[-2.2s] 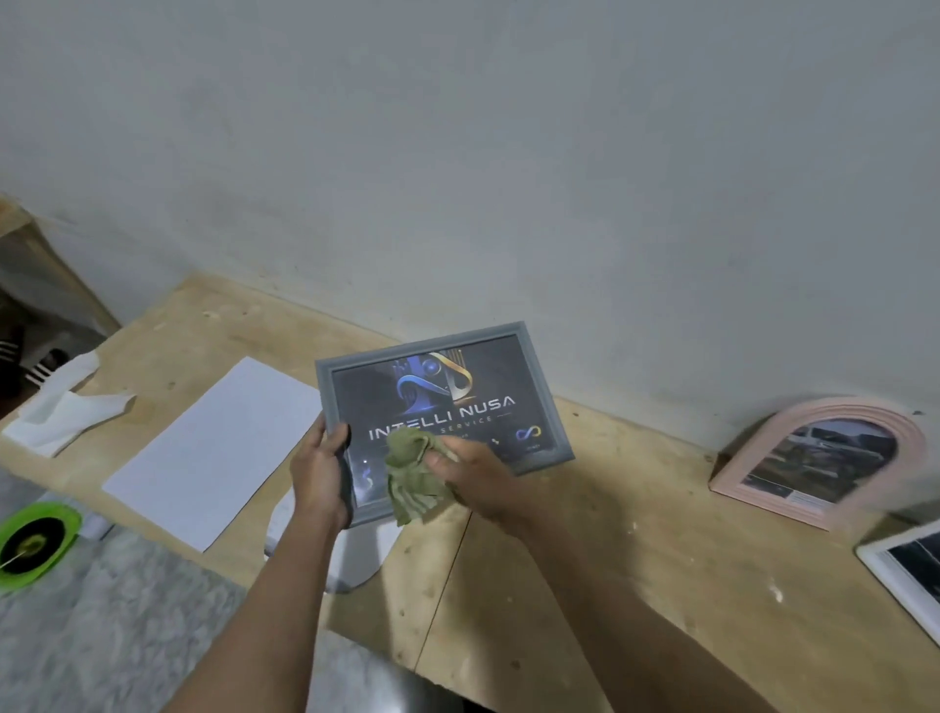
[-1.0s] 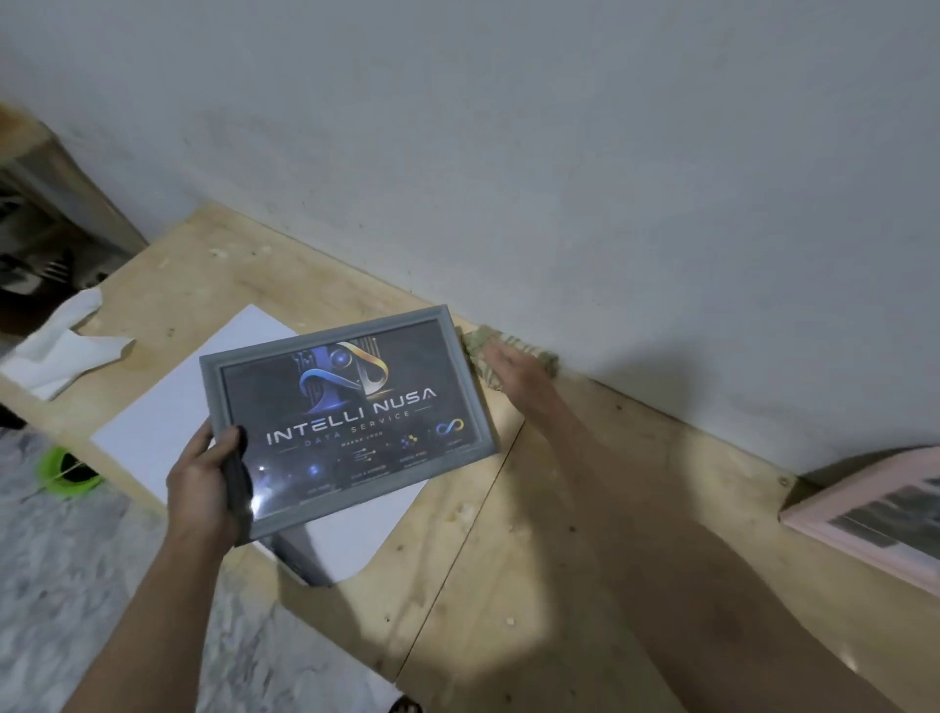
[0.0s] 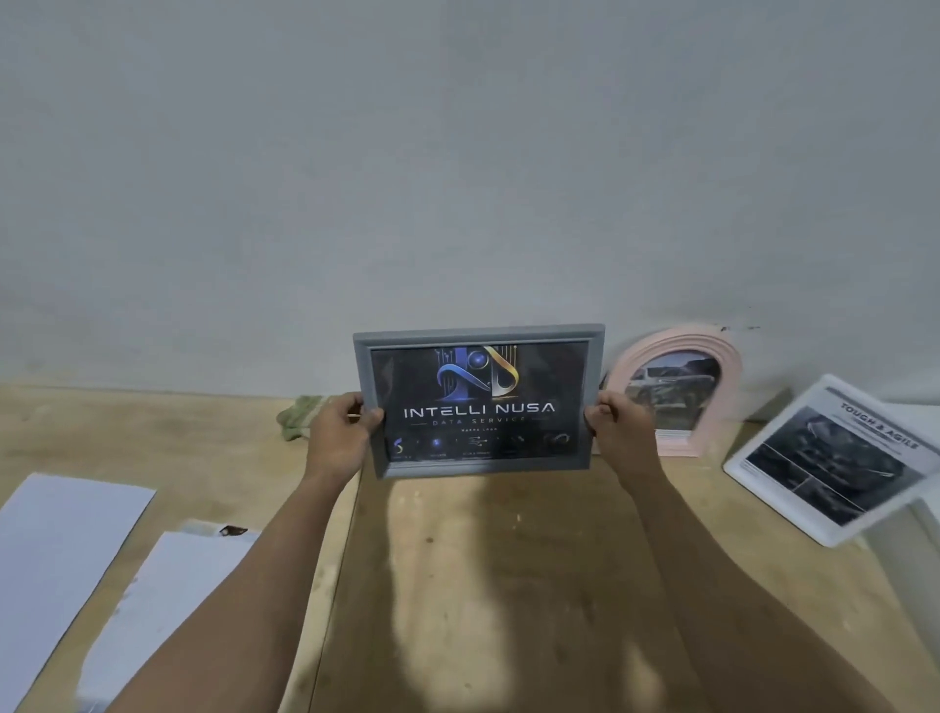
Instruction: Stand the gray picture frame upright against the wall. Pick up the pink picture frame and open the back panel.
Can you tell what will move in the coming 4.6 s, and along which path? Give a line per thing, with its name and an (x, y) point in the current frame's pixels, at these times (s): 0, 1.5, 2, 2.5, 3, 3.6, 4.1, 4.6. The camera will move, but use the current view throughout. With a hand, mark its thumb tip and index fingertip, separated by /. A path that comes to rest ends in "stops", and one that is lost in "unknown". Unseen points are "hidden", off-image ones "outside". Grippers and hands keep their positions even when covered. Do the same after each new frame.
pink arched picture frame: (673, 391) (673, 391) (665, 402) (622, 534) (493, 655) (474, 687) (472, 693) (465, 687)
brown arched back panel: hidden hidden hidden (650, 532) (492, 669) (462, 697) (458, 703) (448, 701)
left hand: (377, 411)/(382, 407) (594, 390)/(595, 383) (633, 375)/(633, 368) (558, 500)/(568, 499) (397, 640)/(409, 636) (368, 667)/(377, 672) (360, 672)/(370, 668) (341, 683)/(353, 677)
right hand: (592, 415)/(590, 424) (707, 395)/(715, 392) (739, 399)/(737, 385) (647, 600)/(649, 571) (602, 696)/(577, 712) outside outside outside

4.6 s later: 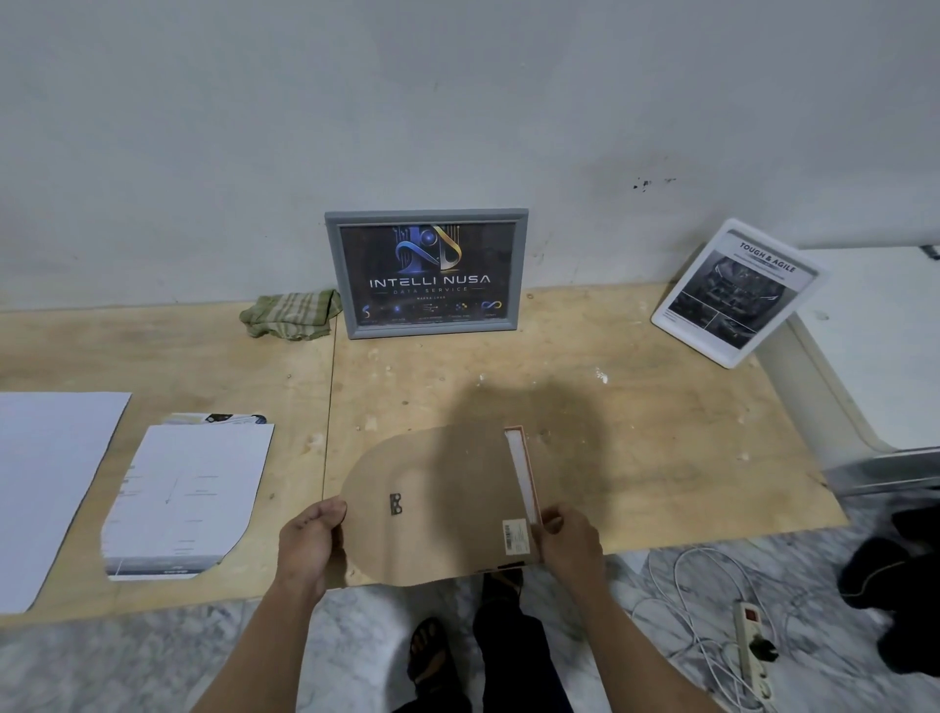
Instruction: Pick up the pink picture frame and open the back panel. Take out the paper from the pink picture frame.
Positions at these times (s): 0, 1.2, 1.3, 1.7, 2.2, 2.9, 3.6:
brown arched back panel: (435, 506) (669, 474) (672, 474) (665, 474) (659, 478) stops
car brochure sheet printed ADVANCED: hidden (478, 496) (478, 496) (478, 496) (467, 501) (452, 504) (376, 461)
left hand: (343, 509)/(352, 504) (580, 486)/(593, 484) (587, 487)/(598, 488) (563, 469)/(566, 463) (412, 502)/(393, 511) (375, 511)/(387, 504) (313, 528)/(318, 523)
right hand: (533, 523)/(539, 520) (744, 485)/(737, 482) (745, 485)/(736, 481) (723, 478)/(712, 461) (520, 528)/(522, 484) (518, 511)/(529, 475) (465, 445)/(461, 455)

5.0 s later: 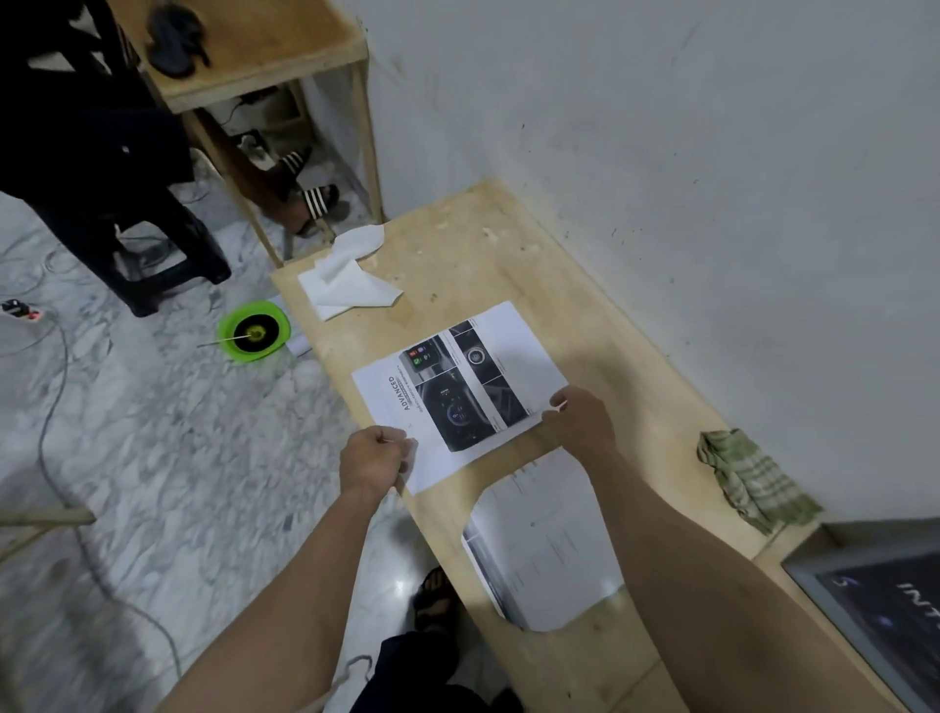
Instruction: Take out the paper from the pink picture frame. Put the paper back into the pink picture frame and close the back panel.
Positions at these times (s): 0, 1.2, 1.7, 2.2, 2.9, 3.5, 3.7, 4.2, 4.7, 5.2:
Toyota truck photo sheet with white back: (546, 540) (568, 563) outside outside outside outside outside outside outside hidden
left hand: (407, 446)/(403, 446) (478, 551)/(466, 554) outside outside outside outside outside outside outside outside
right hand: (552, 417)/(553, 409) (634, 548)/(641, 565) outside outside outside outside outside outside outside outside

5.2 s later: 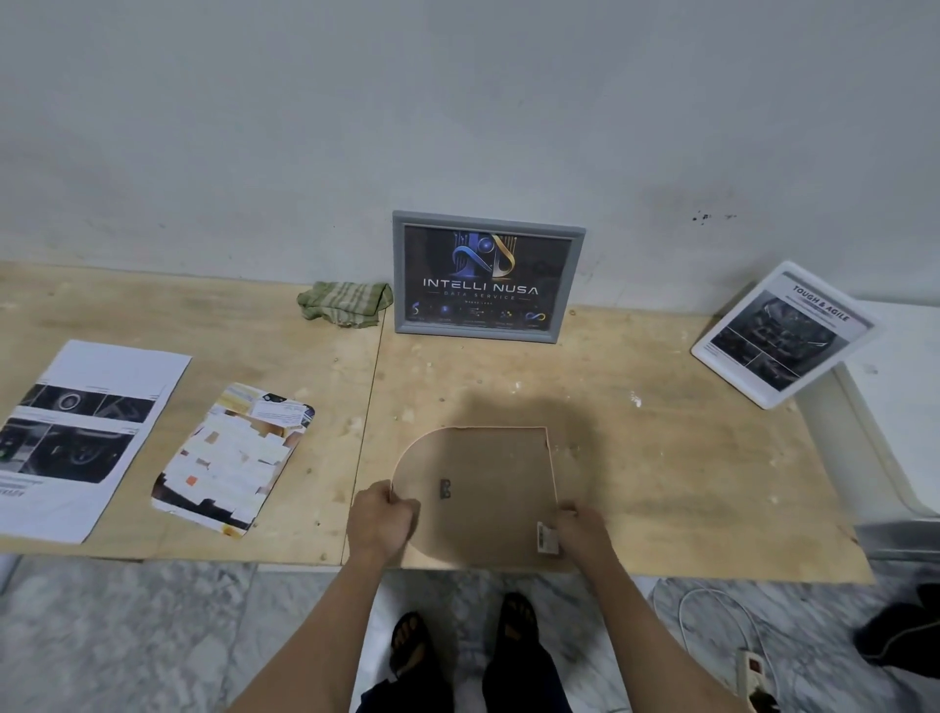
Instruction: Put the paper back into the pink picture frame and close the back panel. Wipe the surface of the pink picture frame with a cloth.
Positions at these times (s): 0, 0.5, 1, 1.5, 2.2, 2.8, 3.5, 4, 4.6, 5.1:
green checked cloth: (345, 303) (345, 303) (345, 303) (345, 303) (345, 303) (345, 303) (324, 300) (306, 264) (248, 447) (152, 433)
pink arched picture frame: (476, 497) (473, 464) (467, 485) (451, 426) (384, 420) (306, 406) (262, 398) (262, 375) (227, 395) (221, 371)
brown arched back panel: (476, 497) (473, 463) (465, 491) (452, 432) hidden hidden hidden hidden hidden hidden
Toyota truck photo sheet with white back: hidden hidden hidden hidden (376, 423) (272, 403) (238, 361) (229, 345) (163, 399) (122, 366)
left hand: (415, 511)/(405, 515) (413, 504)/(395, 464) (395, 477)/(398, 461) (371, 414)/(366, 413) (303, 426)/(312, 415) (213, 412)/(225, 409) (191, 387)/(202, 382) (182, 370)/(196, 361) (115, 416)/(130, 408) (61, 401)/(88, 393)
right hand: (547, 517)/(543, 516) (539, 504)/(538, 481) (531, 448)/(524, 451) (507, 407)/(503, 392) (424, 336)/(413, 358) (341, 373)/(337, 377) (338, 299)/(336, 287) (328, 262)/(312, 244) (293, 439)/(236, 444) (207, 457)/(118, 451)

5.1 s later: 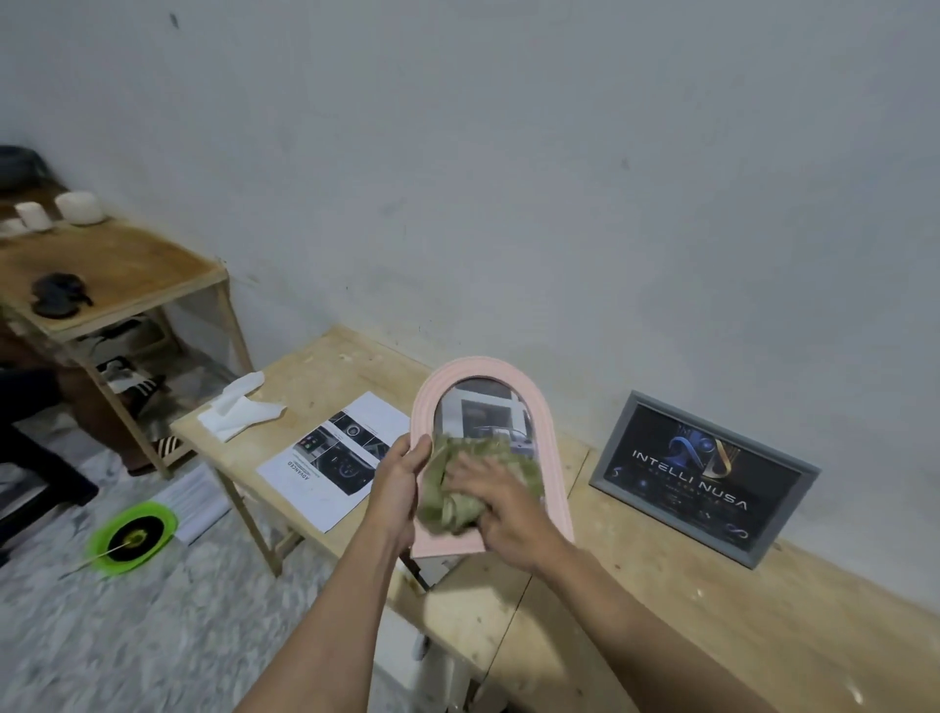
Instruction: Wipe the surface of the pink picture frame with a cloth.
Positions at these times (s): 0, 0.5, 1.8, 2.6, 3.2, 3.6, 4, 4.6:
green checked cloth: (467, 481) (491, 377) (391, 479) (441, 444) (417, 340) (448, 363) (450, 348) (462, 399)
pink arched picture frame: (488, 457) (495, 455) (448, 394) (439, 387) (459, 372) (464, 399) (466, 382) (459, 386)
Toyota truck photo sheet with white back: (486, 434) (486, 455) (444, 387) (437, 379) (454, 364) (463, 430) (443, 409) (456, 363)
left hand: (432, 437)/(443, 439) (436, 434)/(447, 443) (377, 384)/(391, 397) (375, 373)/(389, 384) (390, 359)/(398, 365) (402, 361)/(408, 392) (398, 355)/(414, 363) (389, 358)/(404, 387)
right hand: (486, 514)/(443, 483) (497, 401)/(506, 357) (406, 457)/(395, 471) (446, 462)/(436, 450) (416, 363)/(393, 345) (466, 329)/(447, 319) (406, 363)/(406, 313) (437, 410)/(417, 385)

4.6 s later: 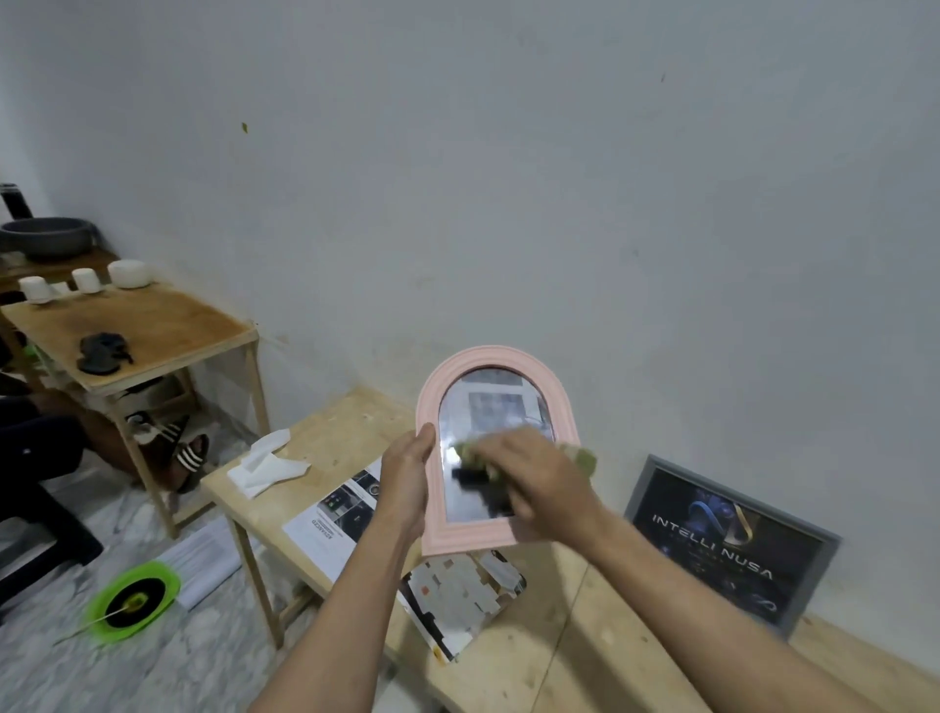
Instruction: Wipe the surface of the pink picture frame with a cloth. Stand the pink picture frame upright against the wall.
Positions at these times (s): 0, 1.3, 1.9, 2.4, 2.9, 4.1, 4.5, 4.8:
green checked cloth: (507, 460) (523, 392) (551, 518) (542, 519) (575, 483) hidden (547, 499) (547, 499)
pink arched picture frame: (498, 448) (548, 427) (529, 458) (552, 463) (518, 483) (560, 491) (738, 555) (926, 634)
Toyota truck photo sheet with white back: (495, 426) (547, 421) (529, 454) (551, 455) (517, 480) (560, 487) (739, 550) (927, 631)
left hand: (437, 421)/(446, 448) (479, 400)/(478, 372) (469, 431)/(469, 410) (500, 443)/(499, 428) (478, 461)/(470, 454) (511, 461)/(512, 463) (667, 519)/(670, 516) (826, 584)/(833, 581)
right hand: (485, 470)/(467, 447) (499, 399)/(476, 361) (551, 502)/(531, 506) (542, 512)/(521, 499) (589, 469)/(577, 461) (610, 499)/(606, 516) (812, 594)/(809, 605) outside

